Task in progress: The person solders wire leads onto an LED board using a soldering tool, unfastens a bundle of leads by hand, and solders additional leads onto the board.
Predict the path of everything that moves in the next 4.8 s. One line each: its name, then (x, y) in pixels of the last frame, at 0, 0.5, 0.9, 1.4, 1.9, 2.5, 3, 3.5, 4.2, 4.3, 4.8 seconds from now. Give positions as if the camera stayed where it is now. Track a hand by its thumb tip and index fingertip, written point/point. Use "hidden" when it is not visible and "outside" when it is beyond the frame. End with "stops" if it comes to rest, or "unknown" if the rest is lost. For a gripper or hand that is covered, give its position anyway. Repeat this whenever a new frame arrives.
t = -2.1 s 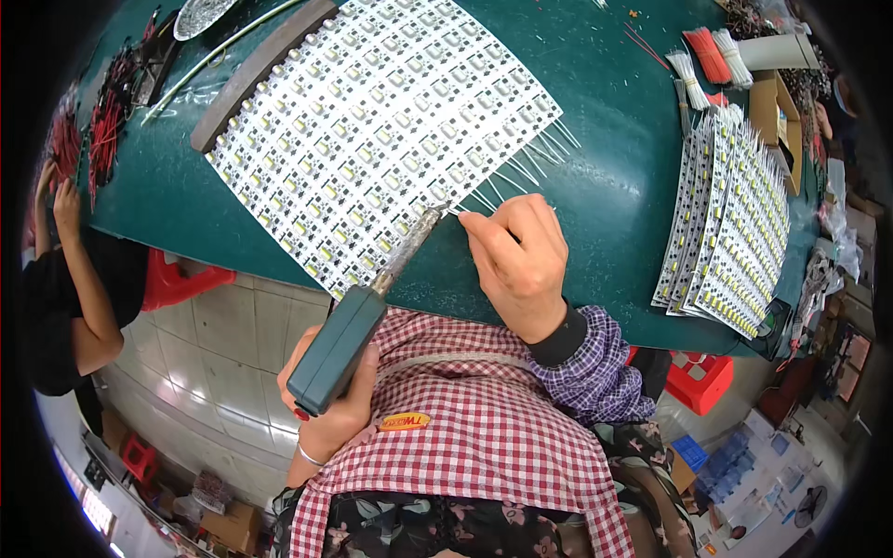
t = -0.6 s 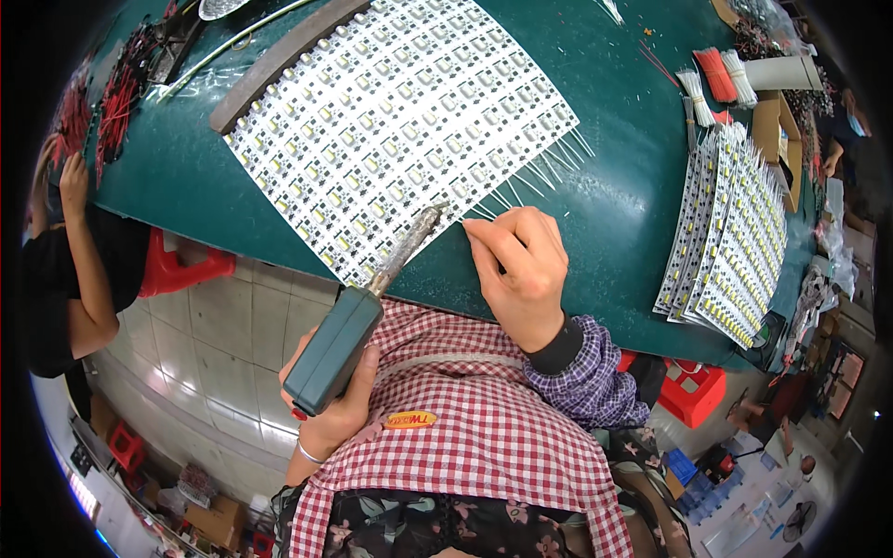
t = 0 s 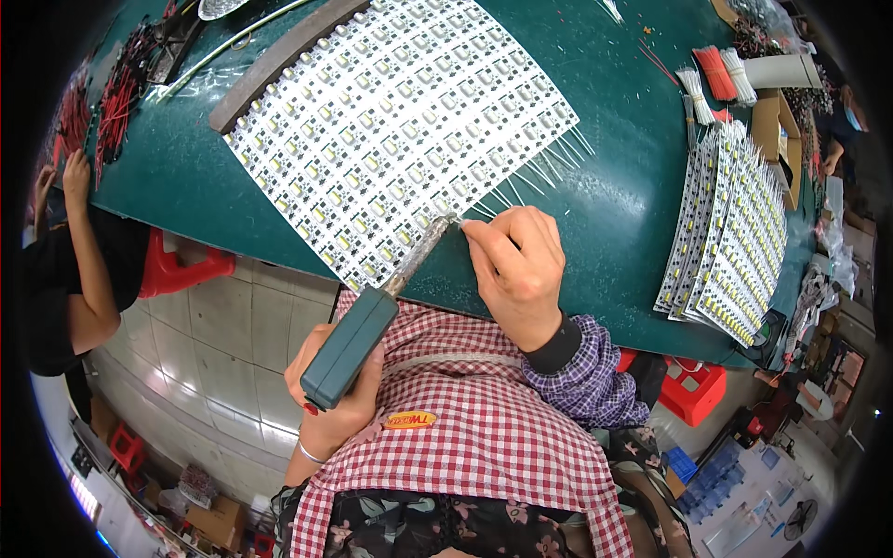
dark green soldering gun: (367, 318) (355, 328) (360, 325) (369, 319) (351, 332) (360, 322) (216, 366) hidden (265, 189) (268, 187) (280, 225)
small bunch of white wire leads: hidden hidden hidden hidden hidden hidden hidden (644, 14) (602, 8) (603, 9) (558, 140)
left hand: (375, 350)/(362, 335) (367, 359)/(355, 344) (370, 355)/(357, 339) (377, 353)/(367, 339) (367, 362)/(352, 343) (374, 355)/(361, 341) (247, 382)/(211, 361) unknown
right hand: (476, 236)/(473, 227) (477, 235)/(474, 226) (475, 234)/(474, 225) (474, 235)/(471, 223) (473, 236)/(472, 225) (472, 238)/(469, 226) (469, 236)/(467, 225) (496, 221)/(502, 213) (607, 20)/(613, 16) (612, 21)/(617, 16) (558, 162)/(561, 158)

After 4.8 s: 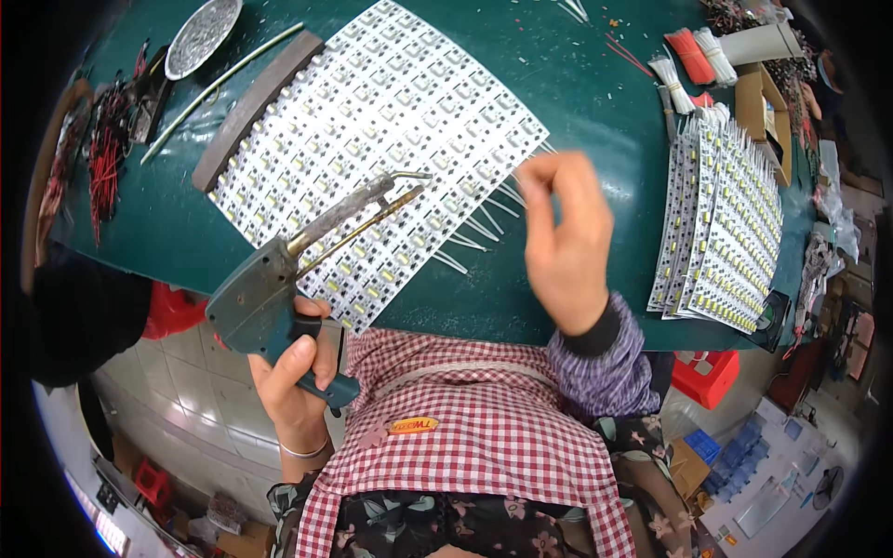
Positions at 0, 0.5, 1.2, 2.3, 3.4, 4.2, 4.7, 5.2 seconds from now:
dark green soldering gun: (271, 279) (333, 357) (355, 363) (345, 370) (349, 372) (337, 381) (350, 380) (339, 389)
small bunch of white wire leads: (515, 173) (423, 285) (419, 288) (412, 295) (410, 295) (411, 312) (399, 306) (399, 306)
left hand: (300, 341)/(303, 298) (362, 394)/(348, 376) (368, 399)/(356, 389) (363, 399)/(348, 386) (368, 403)/(358, 391) (362, 407)/(346, 391) (368, 411)/(353, 397) (361, 413)/(350, 402)
right hand: (528, 183)/(529, 179) (450, 285)/(442, 271) (450, 284)/(440, 271) (448, 288)/(437, 275) (445, 287)/(434, 274) (451, 300)/(440, 289) (437, 297)/(427, 286) (436, 295)/(425, 285)

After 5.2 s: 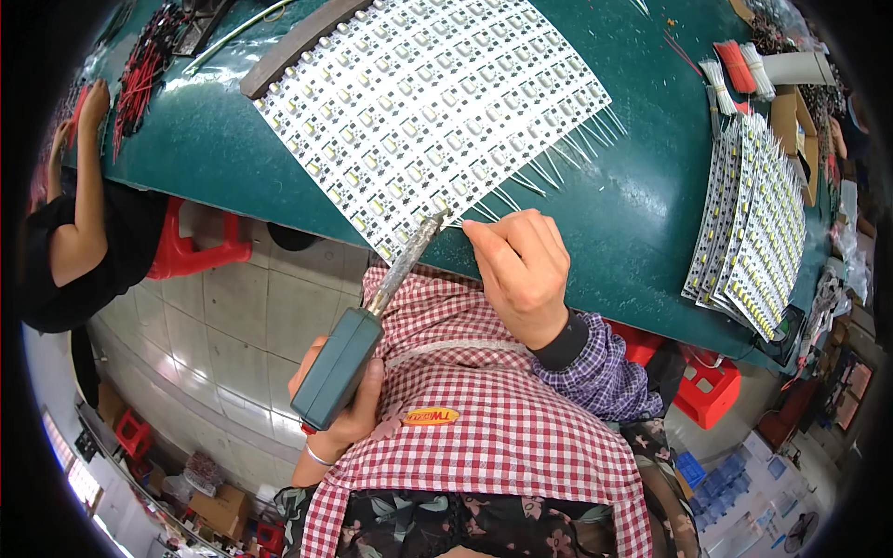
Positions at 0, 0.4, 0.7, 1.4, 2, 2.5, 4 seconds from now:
dark green soldering gun: (353, 338) (363, 330) (370, 324) (359, 329) (363, 327) (355, 332) (372, 321)

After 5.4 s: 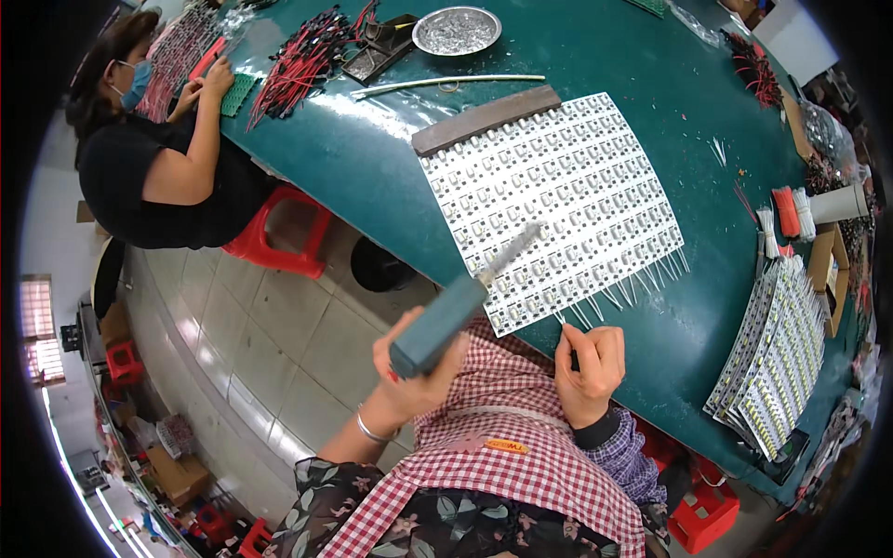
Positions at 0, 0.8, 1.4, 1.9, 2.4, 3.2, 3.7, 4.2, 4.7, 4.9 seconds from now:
dark green soldering gun: (458, 303) (421, 239) (442, 371) (440, 373) (434, 375) (433, 381) stops
small bunch of white wire leads: (561, 321) (556, 317) (557, 317) (558, 315) (558, 317) (539, 319) stops
left hand: (463, 341)/(453, 322) (442, 283)/(432, 250) (449, 403)/(441, 386) (446, 409)/(441, 393) (445, 407)/(438, 390) (438, 413)/(431, 396) (436, 413)/(430, 402) stops
right hand: (570, 335)/(571, 324) (562, 333)/(566, 320) (563, 332)/(567, 323) (564, 331)/(567, 320) (564, 332)/(568, 322) (550, 331)/(551, 324) (550, 330)/(552, 324) (548, 329)/(549, 321) stops

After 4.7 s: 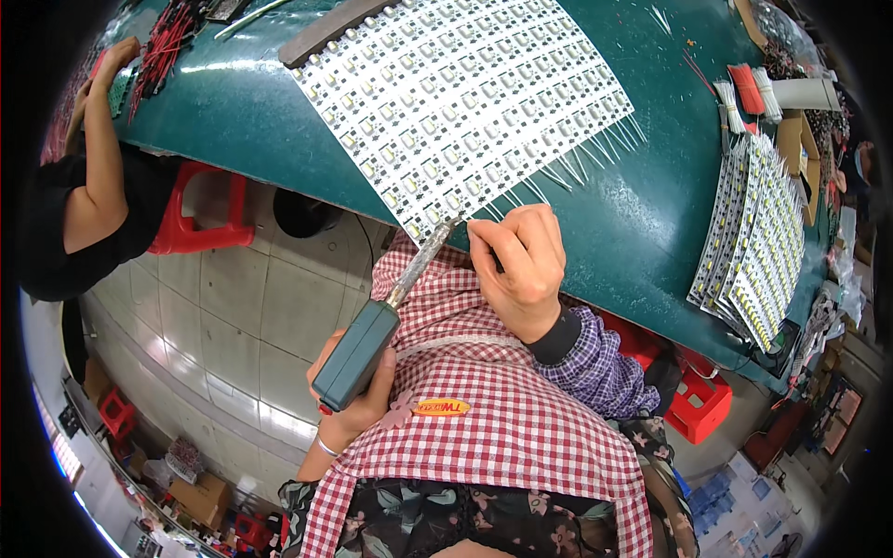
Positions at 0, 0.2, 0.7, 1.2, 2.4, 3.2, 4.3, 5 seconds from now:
dark green soldering gun: (371, 328) (371, 327) (355, 331) (350, 306) (350, 318) (373, 330) (361, 337) (369, 332)
small bunch of white wire leads: (660, 20) (660, 20) (660, 20) (660, 20) (493, 212) (464, 244) (481, 258) (452, 247)
left hand: (383, 363)/(373, 349) (383, 362)/(372, 349) (381, 355)/(365, 336) (375, 345)/(367, 321) (381, 354)/(362, 324) (390, 368)/(378, 353) (384, 370)/(369, 353) (386, 367)/(377, 356)
right hand: (478, 233)/(478, 223) (478, 234)/(477, 224) (481, 231)/(482, 224) (661, 45)/(673, 40) (506, 215)/(509, 209) (483, 250)/(482, 244) (501, 265)/(502, 259) (473, 250)/(472, 245)

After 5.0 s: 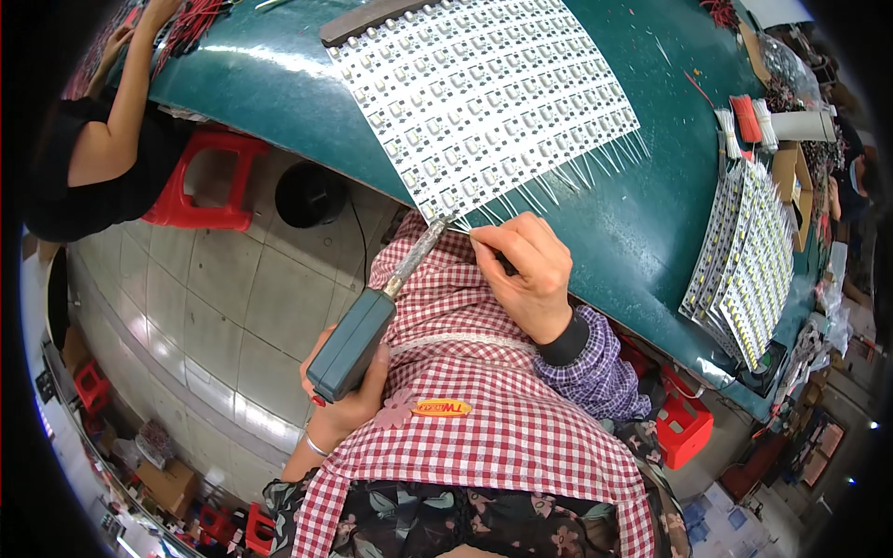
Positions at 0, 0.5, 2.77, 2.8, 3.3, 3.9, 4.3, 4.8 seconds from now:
dark green soldering gun: (366, 317) (358, 321) (349, 331) (349, 333) (358, 330) (342, 341) (328, 294) (312, 222)
left hand: (379, 355)/(372, 342) (373, 357)/(362, 341) (370, 365)/(357, 352) (370, 365)/(356, 351) (372, 368)/(363, 354) (368, 367)/(352, 351) (360, 324)/(339, 295) (350, 256)/(328, 226)

